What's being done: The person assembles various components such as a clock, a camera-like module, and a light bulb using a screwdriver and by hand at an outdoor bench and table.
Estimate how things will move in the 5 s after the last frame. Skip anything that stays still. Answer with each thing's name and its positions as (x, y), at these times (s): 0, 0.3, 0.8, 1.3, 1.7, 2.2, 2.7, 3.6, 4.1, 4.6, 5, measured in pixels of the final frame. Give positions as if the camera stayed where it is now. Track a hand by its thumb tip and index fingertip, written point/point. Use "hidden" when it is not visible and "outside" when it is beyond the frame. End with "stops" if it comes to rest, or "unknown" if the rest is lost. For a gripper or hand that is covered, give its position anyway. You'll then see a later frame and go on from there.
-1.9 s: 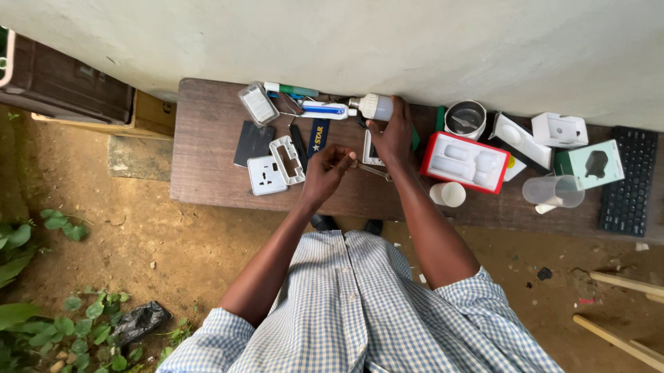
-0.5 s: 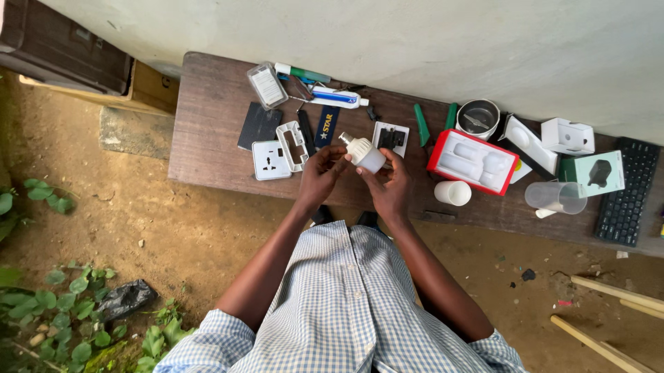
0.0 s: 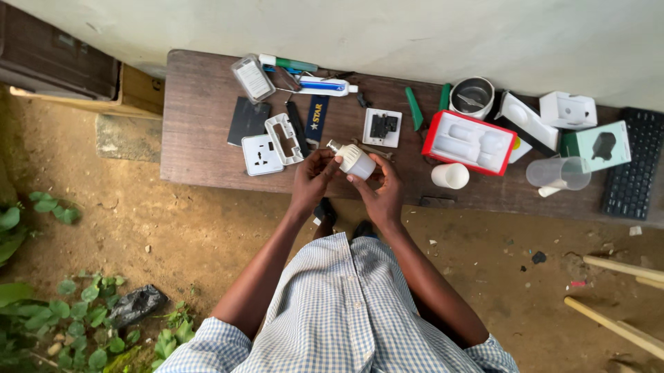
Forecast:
white LED light bulb: (353, 160) (380, 179) (475, 248) (552, 319) (572, 342) outside outside outside outside outside outside
left hand: (338, 161)/(338, 156) (362, 168)/(364, 166) (461, 224)/(459, 218) (553, 293)/(545, 289) (574, 312)/(570, 309) (607, 370)/(598, 364) outside outside outside outside outside
right hand: (351, 177)/(370, 154) (376, 196)/(399, 175) (467, 261)/(493, 249) (536, 326)/(560, 328) (561, 347)/(579, 355) outside outside outside outside outside outside

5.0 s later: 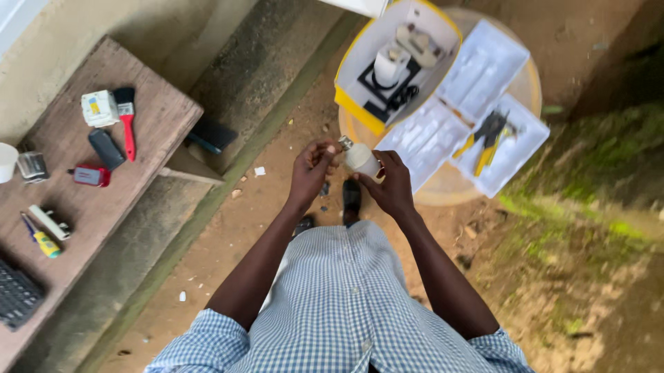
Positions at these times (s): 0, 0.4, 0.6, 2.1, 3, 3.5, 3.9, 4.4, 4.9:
white LED light bulb: (360, 159) (378, 84) (365, 78) (344, 89) (344, 89) hidden hidden hidden hidden
left hand: (331, 150)/(333, 144) (343, 116)/(346, 116) (342, 110)/(344, 110) (351, 131)/(352, 131) (257, 228)/(261, 223) (196, 343)/(203, 334) outside outside outside
right hand: (357, 175)/(371, 151) (371, 103)/(387, 93) (363, 94)/(377, 83) (372, 133)/(374, 124) (274, 224)/(267, 218) (209, 339)/(206, 332) outside outside outside

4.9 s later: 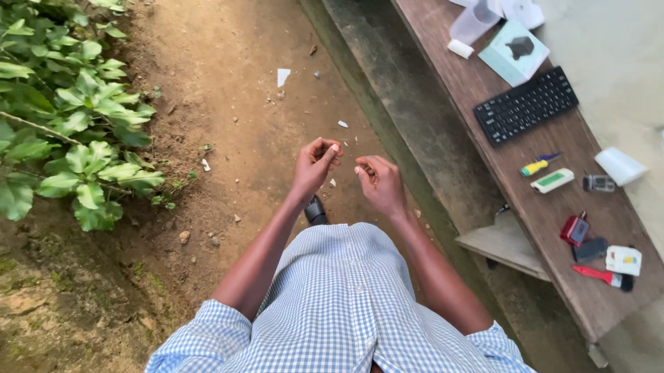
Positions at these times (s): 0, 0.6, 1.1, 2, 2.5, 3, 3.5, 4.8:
left hand: (336, 147)/(338, 147) (258, 58)/(263, 60) outside outside outside outside outside outside
right hand: (358, 168)/(359, 160) (283, 59)/(284, 52) outside outside outside outside outside outside

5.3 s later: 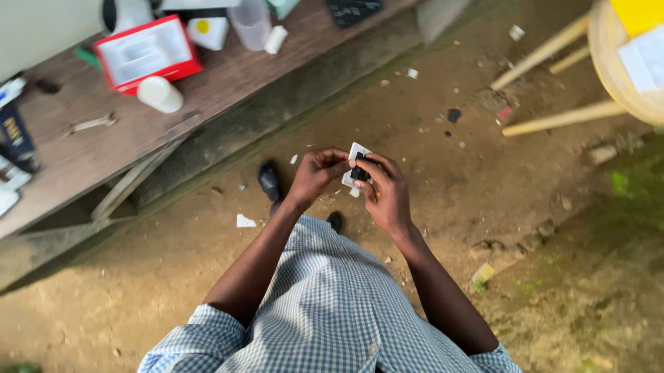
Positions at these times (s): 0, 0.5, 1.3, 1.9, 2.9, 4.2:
white square switch plate with black back: (359, 167) (433, 167) (486, 134) (620, 122) outside outside
left hand: (350, 165)/(353, 160) (425, 159)/(427, 156) (490, 125)/(496, 118) (634, 110)/(639, 106) outside outside
right hand: (358, 181)/(360, 159) (432, 180)/(461, 160) (500, 140)/(528, 123) (649, 122)/outside outside outside

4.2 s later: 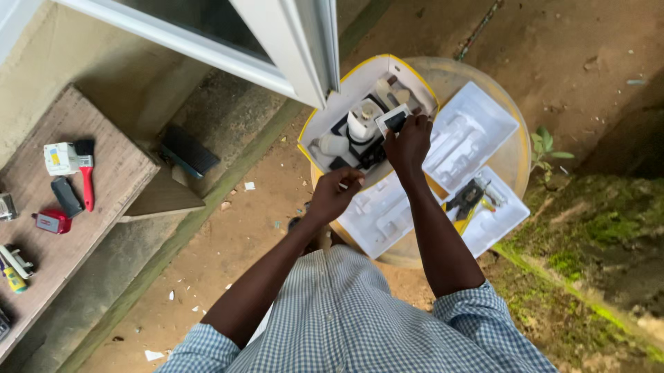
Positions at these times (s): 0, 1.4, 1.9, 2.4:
left hand: (361, 182)/(361, 177) (339, 194)/(339, 193) (278, 247)/(280, 246) (190, 348)/(195, 341)
right hand: (391, 132)/(404, 125) (358, 197)/(363, 187) (291, 232)/(292, 224) (200, 350)/(192, 343)

